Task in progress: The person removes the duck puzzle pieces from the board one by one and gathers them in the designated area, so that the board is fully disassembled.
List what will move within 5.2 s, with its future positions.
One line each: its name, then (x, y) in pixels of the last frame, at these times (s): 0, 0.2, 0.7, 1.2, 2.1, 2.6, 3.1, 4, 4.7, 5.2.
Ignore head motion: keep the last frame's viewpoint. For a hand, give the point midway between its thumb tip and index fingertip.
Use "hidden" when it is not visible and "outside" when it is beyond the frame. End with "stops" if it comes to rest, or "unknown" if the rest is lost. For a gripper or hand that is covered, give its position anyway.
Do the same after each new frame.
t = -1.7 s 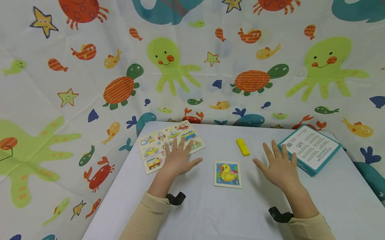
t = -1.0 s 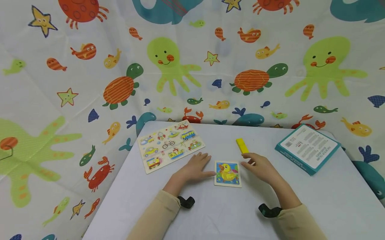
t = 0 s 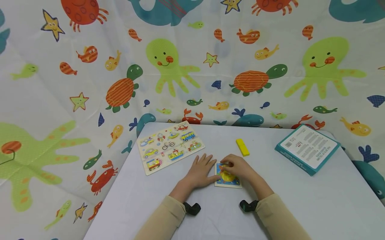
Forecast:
blue corner puzzle piece with orange duck beak: (220, 167) (220, 167) (220, 166) (222, 166) (238, 161) (252, 162) stops
right hand: (218, 167) (218, 167) (217, 167) (219, 164) (236, 157) (250, 159) (251, 162) (243, 160) (222, 165) (220, 168)

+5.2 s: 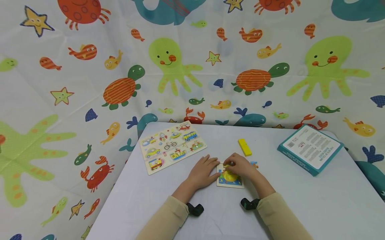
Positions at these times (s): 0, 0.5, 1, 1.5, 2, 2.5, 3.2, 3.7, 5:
puzzle piece with yellow duck head: (228, 167) (228, 167) (229, 167) (229, 166) (230, 164) (234, 162) (260, 162) (265, 165) hidden
right hand: (222, 168) (225, 166) (225, 165) (225, 164) (227, 160) (231, 158) (256, 158) (262, 161) (247, 158)

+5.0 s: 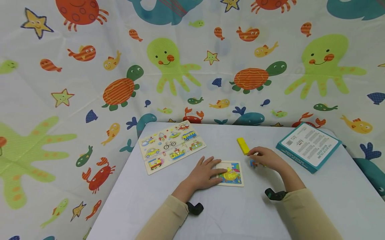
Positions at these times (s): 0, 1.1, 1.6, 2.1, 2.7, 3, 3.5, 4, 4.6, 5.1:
blue corner puzzle piece with pink patch: (236, 167) (236, 167) (236, 167) (235, 167) (235, 166) (236, 166) (253, 158) (271, 159) (279, 164) (278, 164)
left hand: (222, 176) (223, 179) (227, 182) unknown
right hand: (246, 157) (231, 167) (231, 168) (231, 169) (231, 168) (234, 163) (251, 155) (269, 154) (277, 160) (276, 161)

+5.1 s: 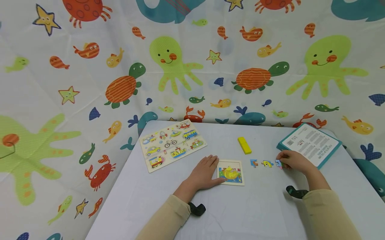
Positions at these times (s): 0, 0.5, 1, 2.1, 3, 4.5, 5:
blue and yellow puzzle piece with duck chest: (223, 173) (223, 173) (223, 173) (223, 173) (222, 171) (257, 173) (256, 173)
right hand: (276, 161) (276, 161) (254, 157) (221, 169) (222, 168) (255, 170) (256, 171)

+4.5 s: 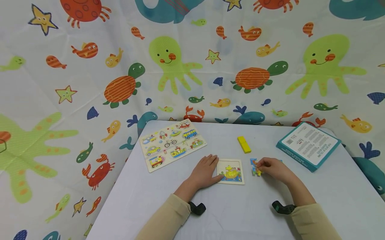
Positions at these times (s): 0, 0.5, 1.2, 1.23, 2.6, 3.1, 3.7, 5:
yellow puzzle piece with duck body: (230, 173) (230, 173) (230, 173) (230, 173) (230, 173) (230, 171) (230, 170) (266, 169)
right hand: (255, 169) (255, 170) (244, 166) (243, 166) (227, 170) (228, 167) (227, 167) (263, 163)

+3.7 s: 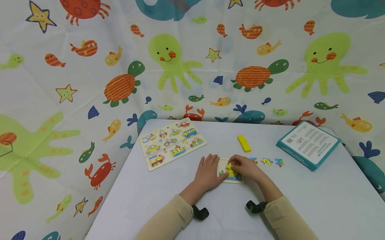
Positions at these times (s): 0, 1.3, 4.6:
yellow puzzle piece with duck body: (230, 169) (266, 168) (268, 170)
right hand: (227, 166) (263, 162) (231, 172)

